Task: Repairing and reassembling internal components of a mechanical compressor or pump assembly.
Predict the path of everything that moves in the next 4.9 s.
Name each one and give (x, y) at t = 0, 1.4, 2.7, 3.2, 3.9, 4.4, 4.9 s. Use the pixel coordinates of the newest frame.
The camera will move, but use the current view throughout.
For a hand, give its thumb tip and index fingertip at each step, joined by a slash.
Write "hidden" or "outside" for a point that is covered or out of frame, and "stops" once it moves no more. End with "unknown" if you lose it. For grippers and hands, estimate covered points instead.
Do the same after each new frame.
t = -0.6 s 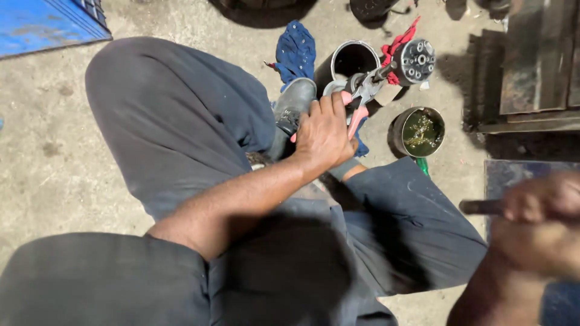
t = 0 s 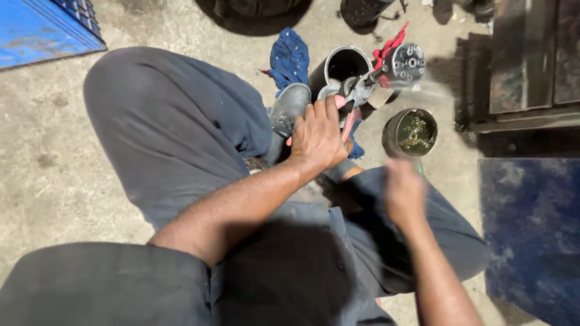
pink-handled pliers: (351, 103) (338, 94) (334, 94) (336, 94) (353, 92) (383, 125) outside
ball-peen hammer: (406, 122) (382, 65) (370, 105) (383, 105) (382, 121) (425, 154) outside
motor armature with geared shaft: (344, 91) (344, 91) (344, 91) (344, 91) (344, 91) (344, 91) (340, 108)
left hand: (346, 137)/(330, 95) (331, 115)/(323, 82) (328, 134)/(311, 88) (332, 134)/(310, 87) (344, 134)/(327, 86) (362, 136)/(356, 132) (371, 83)/(372, 73)
right hand: (413, 167)/(403, 169) (348, 101)/(359, 88) (386, 144)/(383, 141) (396, 139)/(390, 155) (401, 146)/(391, 144) (402, 166)/(397, 163) (573, 299)/outside

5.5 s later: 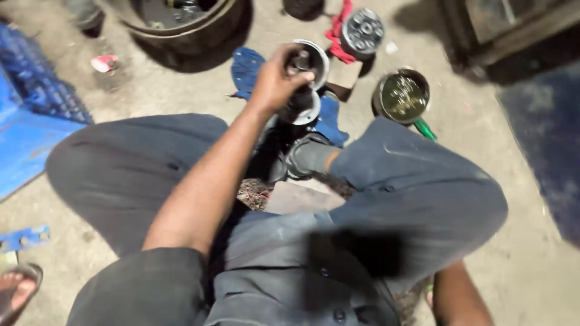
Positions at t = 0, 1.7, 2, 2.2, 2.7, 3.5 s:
motor armature with geared shaft: (300, 98) (290, 71) (262, 92) (258, 96) (239, 118) (237, 129)
blue rag with patterned patch: (330, 122) (330, 122) (330, 122) (330, 122) (277, 159) (282, 168)
left hand: (308, 76)/(296, 55) (284, 55)/(270, 39) (240, 65)/(229, 62) (230, 70)/(223, 72) (220, 81)/(209, 82) (214, 83)/(209, 87)

